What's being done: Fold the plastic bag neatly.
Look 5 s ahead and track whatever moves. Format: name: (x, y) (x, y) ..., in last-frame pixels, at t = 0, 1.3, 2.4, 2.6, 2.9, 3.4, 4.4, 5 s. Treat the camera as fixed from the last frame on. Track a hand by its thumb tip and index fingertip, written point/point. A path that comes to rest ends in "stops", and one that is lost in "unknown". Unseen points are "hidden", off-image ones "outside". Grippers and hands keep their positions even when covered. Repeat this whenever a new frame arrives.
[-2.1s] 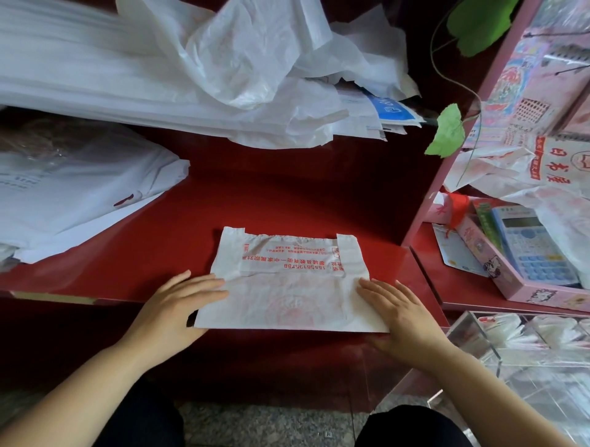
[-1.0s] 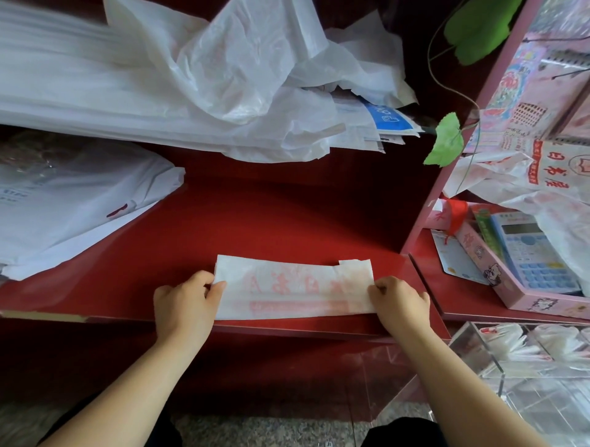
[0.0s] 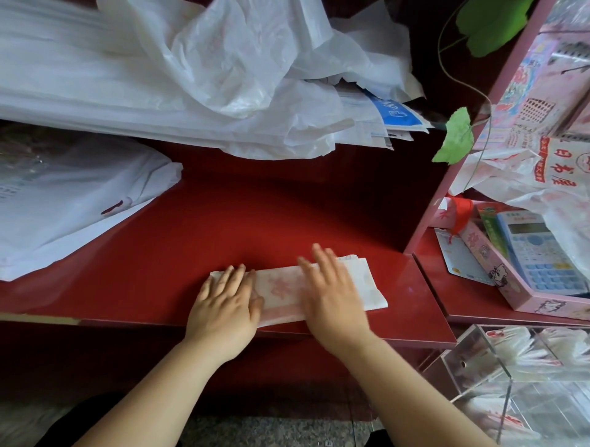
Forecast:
white plastic bag with red print: (295, 292) (308, 295) (321, 288) (325, 280) (327, 281) (320, 281) (318, 306) (311, 305)
left hand: (259, 284)/(254, 254) (298, 364)/(311, 307) (307, 290)/(288, 276) (325, 309)/(317, 279) (331, 282)/(327, 276) (320, 298)/(318, 264) (295, 310)/(282, 315) (281, 319)/(298, 299)
right hand: (304, 291)/(303, 275) (299, 329)/(283, 307) (351, 277)/(349, 289) (350, 280)/(350, 286) (348, 280)/(346, 285) (333, 267)/(334, 243) (339, 317)/(344, 337) (335, 300)/(343, 277)

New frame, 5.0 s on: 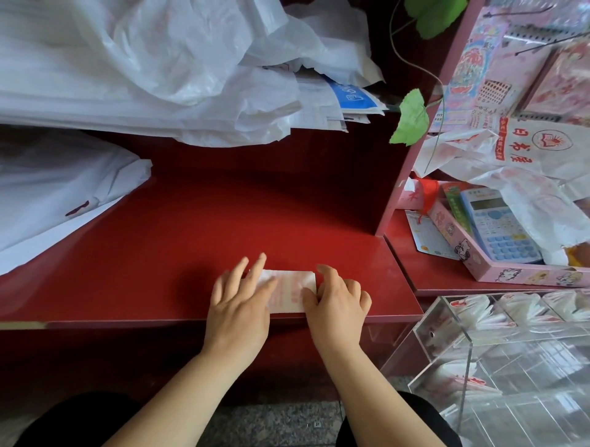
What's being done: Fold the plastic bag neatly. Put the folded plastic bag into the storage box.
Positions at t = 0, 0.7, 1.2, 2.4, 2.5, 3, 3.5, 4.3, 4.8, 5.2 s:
white plastic bag with red print: (286, 291) (285, 322) (360, 371) (532, 389) (534, 390) (509, 378) stops
white plastic bag with red sun logo: (535, 205) (535, 205) (535, 205) (535, 205) (535, 205) (535, 205) (535, 205) (526, 215) (440, 295) (303, 301)
left hand: (256, 306)/(272, 285) (251, 325)/(273, 309) (347, 356)/(368, 337) (531, 378)/(526, 358) (532, 385)/(526, 355) (513, 366)/(501, 363) (355, 278)/(347, 246) (368, 286)/(345, 253) (396, 273)/(390, 252) (250, 256)/(255, 230)
right hand: (308, 284)/(315, 261) (297, 348)/(296, 311) (366, 361)/(367, 371) (554, 418)/(558, 365) (558, 423)/(562, 366) (588, 404)/(580, 360) (527, 241)/(545, 222) (509, 233)/(494, 230) (409, 336)/(403, 339) (384, 343)/(373, 323)

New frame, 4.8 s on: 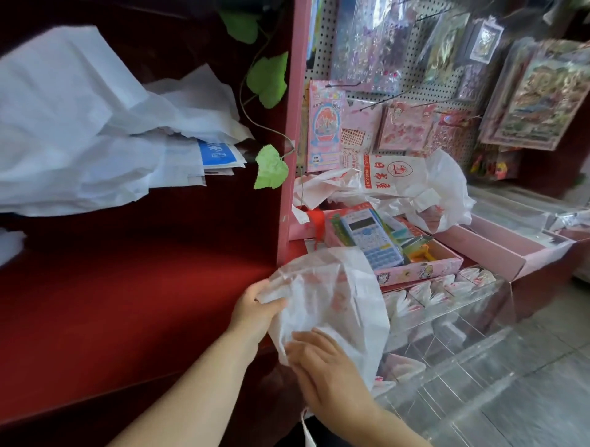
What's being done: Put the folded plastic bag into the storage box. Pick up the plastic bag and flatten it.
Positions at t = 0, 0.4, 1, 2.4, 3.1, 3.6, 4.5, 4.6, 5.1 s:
white plastic bag with red sun logo: (330, 309) (209, 348) (160, 328) (190, 317) (186, 349) (180, 324) (160, 318) (160, 318) (155, 320)
left hand: (285, 298)/(279, 280) (140, 314)/(145, 286) outside/(118, 364) outside/(123, 382) (102, 364)/(112, 374) (100, 324)/(101, 345) (146, 359)/(134, 368) (151, 359)/(136, 375) (125, 398)/(143, 316)
right hand: (290, 353)/(288, 358) (279, 366)/(274, 350) (245, 366)/(253, 341) (278, 364)/(273, 359) (274, 335)/(280, 354) (244, 285)/(245, 299) (222, 276)/(220, 291) (220, 274)/(221, 290) (235, 327)/(236, 305)

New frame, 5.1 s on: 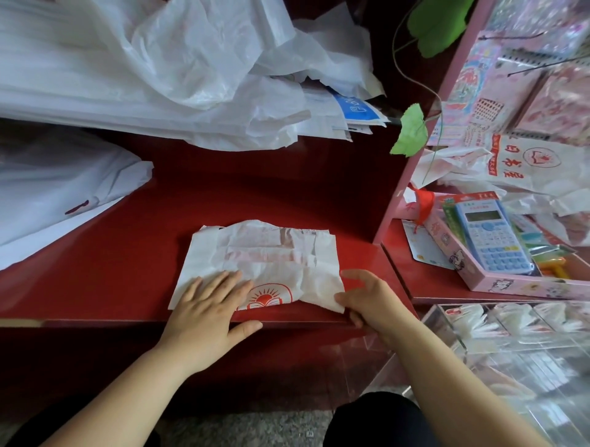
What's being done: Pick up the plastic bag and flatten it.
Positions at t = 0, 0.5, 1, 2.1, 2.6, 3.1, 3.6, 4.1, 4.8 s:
white plastic bag with red sun logo: (260, 267) (282, 283) (297, 296) (283, 274) (283, 290) (292, 288) (289, 277) stops
left hand: (255, 335)/(255, 262) (282, 332)/(264, 336) (267, 229)/(260, 217) (255, 351)/(255, 302) (202, 356)/(226, 295) (218, 297)/(216, 308) (204, 276)/(200, 281) (211, 256)/(205, 265) (263, 278)/(250, 244)
right hand: (335, 294)/(335, 273) (320, 274)/(322, 246) (320, 286)/(314, 254) (293, 279)/(292, 248) (354, 339)/(349, 301) (371, 305)/(365, 306) (365, 271)/(360, 281) (363, 269)/(362, 277) (361, 271)/(363, 276)

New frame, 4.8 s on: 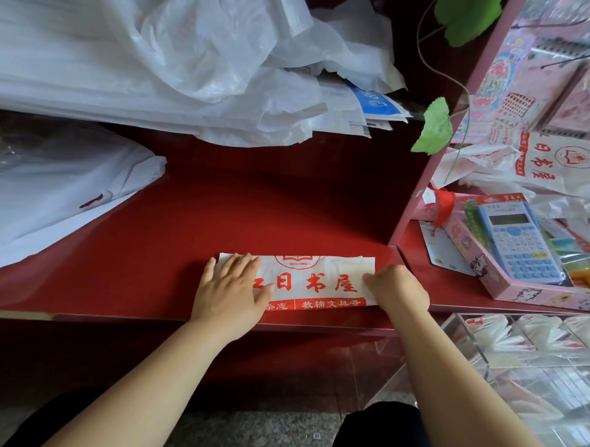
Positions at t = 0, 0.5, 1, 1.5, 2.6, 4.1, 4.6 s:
white plastic bag with red sun logo: (297, 282) (294, 284) (291, 286) (302, 286) (287, 295) (261, 274) (259, 276)
left hand: (273, 280)/(260, 243) (266, 289)/(251, 251) (262, 283)/(249, 251) (260, 280)/(246, 240) (240, 356)/(247, 294) (234, 286)/(215, 252) (256, 285)/(252, 299)
right hand: (375, 274)/(377, 279) (276, 278)/(275, 247) (311, 275)/(328, 250) (377, 265)/(381, 259) (331, 274)/(331, 248) (291, 271)/(300, 295) (286, 271)/(296, 275)

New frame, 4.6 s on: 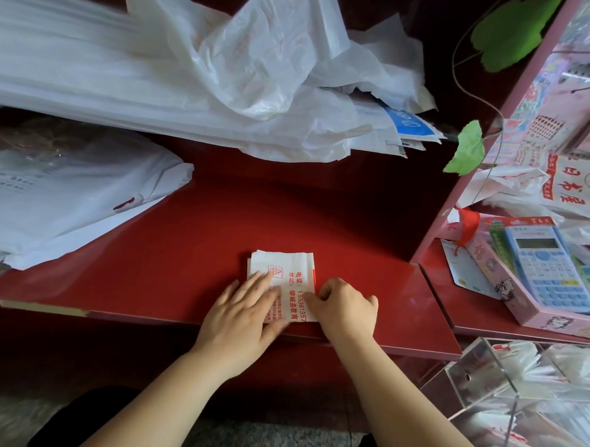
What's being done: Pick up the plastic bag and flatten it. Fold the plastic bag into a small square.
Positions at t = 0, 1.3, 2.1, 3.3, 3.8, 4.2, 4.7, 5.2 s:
white plastic bag with red sun logo: (283, 287) (298, 309) (309, 309) (308, 329) (404, 377) (576, 392) outside (575, 434)
left hand: (282, 295)/(274, 309) (281, 315)/(284, 306) (273, 318)/(298, 289) (257, 319)/(261, 349) (386, 354)/(401, 361) (530, 356)/(584, 400) (585, 386)/(587, 370) (584, 432)/(568, 410)
right hand: (310, 284)/(319, 288) (324, 321)/(314, 325) (326, 315)/(325, 284) (351, 359)/(336, 338) (438, 422)/(424, 376) (584, 442)/(564, 408) outside/(550, 427) outside/(581, 439)

